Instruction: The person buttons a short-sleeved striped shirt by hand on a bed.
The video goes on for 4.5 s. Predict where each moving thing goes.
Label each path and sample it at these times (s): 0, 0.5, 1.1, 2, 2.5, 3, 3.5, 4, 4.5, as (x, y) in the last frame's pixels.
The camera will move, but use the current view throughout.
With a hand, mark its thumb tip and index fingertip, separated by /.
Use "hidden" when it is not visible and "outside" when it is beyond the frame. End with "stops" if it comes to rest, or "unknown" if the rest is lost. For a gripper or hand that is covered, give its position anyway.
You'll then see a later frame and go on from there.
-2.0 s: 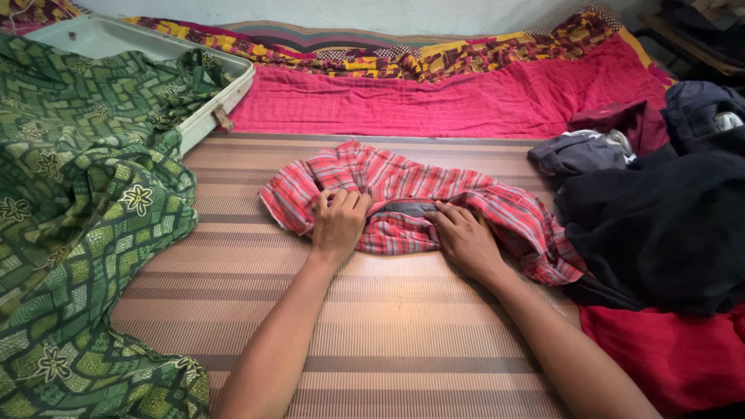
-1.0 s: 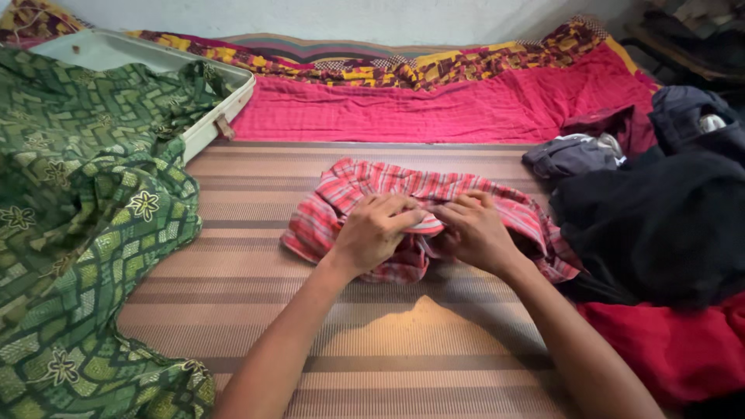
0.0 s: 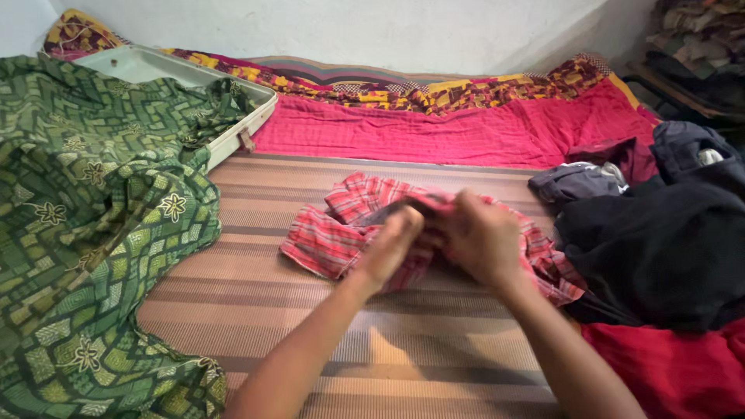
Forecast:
red striped short-sleeved shirt: (428, 227) (378, 240) (408, 232) (444, 235) (459, 231) (465, 245) (468, 249) (404, 236) (408, 232)
left hand: (426, 220)/(435, 211) (343, 191)/(327, 146) (449, 310)/(457, 300) (470, 310)/(501, 291) (461, 289)/(483, 269) (500, 371)/(488, 348) (502, 333)/(492, 304) (326, 189)/(328, 203) (341, 186)/(341, 200)
right hand: (445, 210)/(460, 213) (385, 275)/(382, 268) (417, 267)/(449, 255) (454, 291)/(495, 281) (467, 249)/(506, 229) (449, 183)/(462, 153) (437, 217)/(433, 198) (424, 239)/(416, 240) (497, 170)/(509, 176)

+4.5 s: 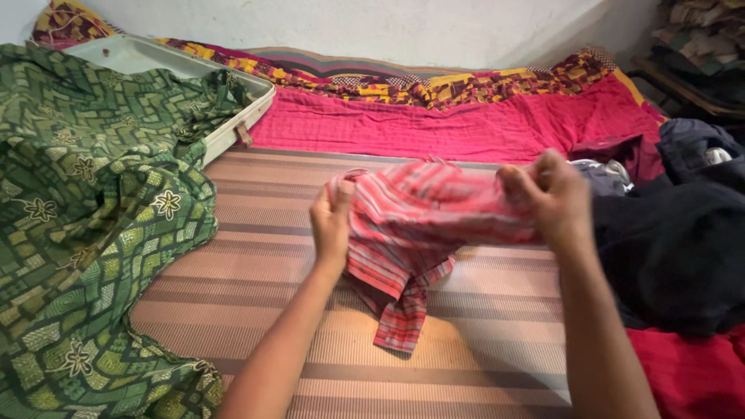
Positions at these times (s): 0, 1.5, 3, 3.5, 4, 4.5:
red striped short-sleeved shirt: (413, 230) (418, 239) (413, 268) (388, 265) (389, 288) (391, 268)
left hand: (344, 182)/(344, 196) (417, 227)/(400, 187) (413, 237)/(422, 213) (348, 235)/(365, 219) (441, 267)/(416, 170) (397, 227)/(411, 214)
right hand: (507, 168)/(519, 175) (447, 246)/(452, 240) (450, 224)/(432, 191) (476, 230)/(457, 208) (463, 216)/(462, 207) (491, 208)/(486, 177)

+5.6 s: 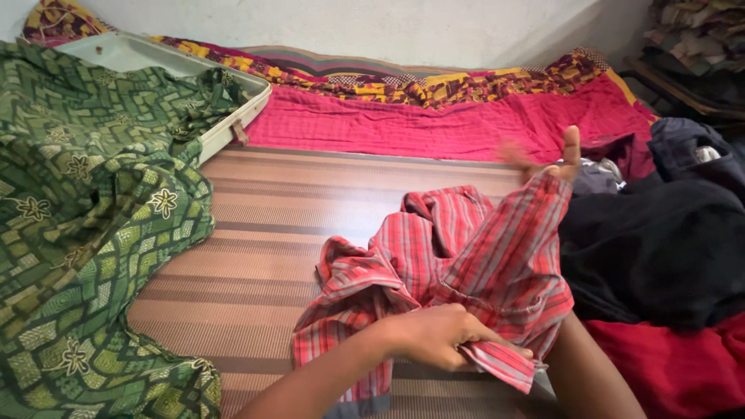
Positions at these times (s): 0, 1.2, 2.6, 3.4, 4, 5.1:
red striped short-sleeved shirt: (431, 279) (371, 252) (373, 251) (378, 248) (382, 227) (410, 231)
left hand: (478, 368)/(533, 353) (300, 173)/(308, 163) (315, 171)/(336, 165) (314, 172)/(323, 170) (359, 123)/(354, 103) (386, 203)/(362, 174)
right hand: (448, 229)/(434, 208) (523, 172)/(504, 158) (532, 170)/(522, 143) (545, 189)/(539, 126) (485, 195)/(505, 156) (539, 184)/(546, 174)

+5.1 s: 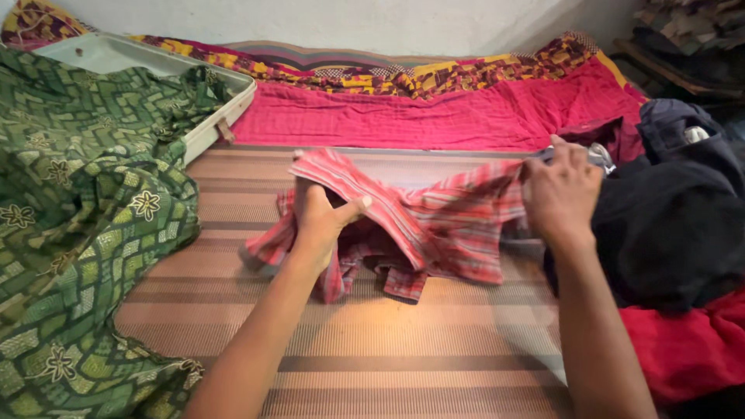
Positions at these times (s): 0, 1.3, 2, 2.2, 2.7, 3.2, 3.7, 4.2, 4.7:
left hand: (370, 199)/(345, 171) (349, 218)/(320, 208) (363, 216)/(362, 208) (358, 227)/(353, 220) (379, 240)/(369, 233) (389, 243)/(381, 237) (399, 248)/(389, 234) (405, 249)/(398, 242) (400, 243)/(393, 240)
right hand: (524, 174)/(530, 163) (452, 224)/(449, 213) (446, 222)/(455, 212) (448, 216)/(453, 213) (408, 239)/(412, 235) (426, 230)/(432, 224) (405, 250)/(409, 240) (413, 242)/(422, 231) (408, 248)/(411, 236)

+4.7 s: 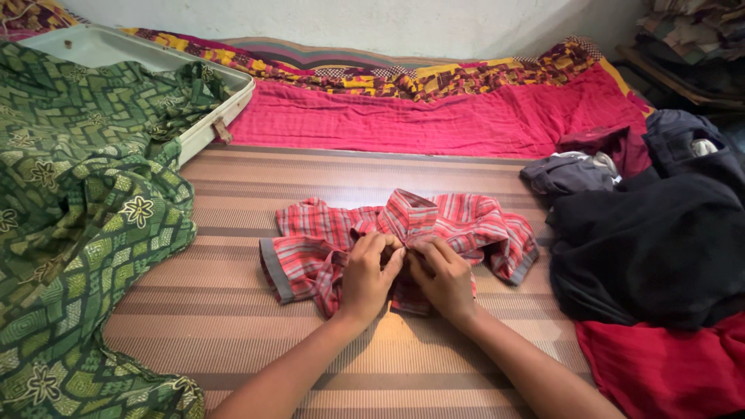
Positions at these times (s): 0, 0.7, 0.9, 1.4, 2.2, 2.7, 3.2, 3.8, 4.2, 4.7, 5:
left hand: (402, 251)/(395, 248) (406, 253)/(399, 250) (404, 255)/(397, 251) (392, 268)/(417, 230) (388, 258)/(397, 235) (396, 270)/(405, 241) (397, 263)/(400, 245) (396, 263)/(393, 248) (400, 269)/(398, 252) (401, 267)/(393, 250) (402, 269)/(392, 253)
right hand: (411, 255)/(414, 244) (410, 256)/(414, 244) (404, 259)/(414, 246) (406, 262)/(413, 245) (403, 268)/(406, 249) (405, 264)/(405, 252) (406, 263)/(403, 251) (407, 262)/(405, 253) (408, 263)/(410, 259) (411, 264)/(409, 252) (408, 261)/(405, 251)

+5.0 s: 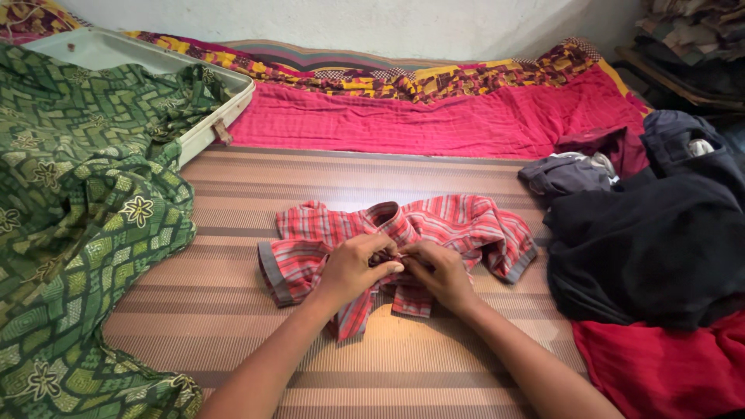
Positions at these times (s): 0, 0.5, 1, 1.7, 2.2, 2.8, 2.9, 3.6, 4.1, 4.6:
left hand: (401, 268)/(390, 252) (400, 271)/(403, 244) (400, 264)/(394, 253) (403, 276)/(414, 262) (391, 243)/(383, 219) (383, 230)/(372, 235) (382, 227)/(363, 223) (376, 224)/(381, 241) (371, 218)/(387, 231) (391, 249)/(396, 220)
right hand: (407, 261)/(403, 250) (406, 266)/(411, 260) (403, 263)/(409, 258) (437, 230)/(422, 229) (406, 248)/(416, 211) (423, 248)/(429, 260) (411, 255)/(427, 259) (428, 237)/(419, 222) (445, 240)/(438, 230) (465, 230)/(461, 222)

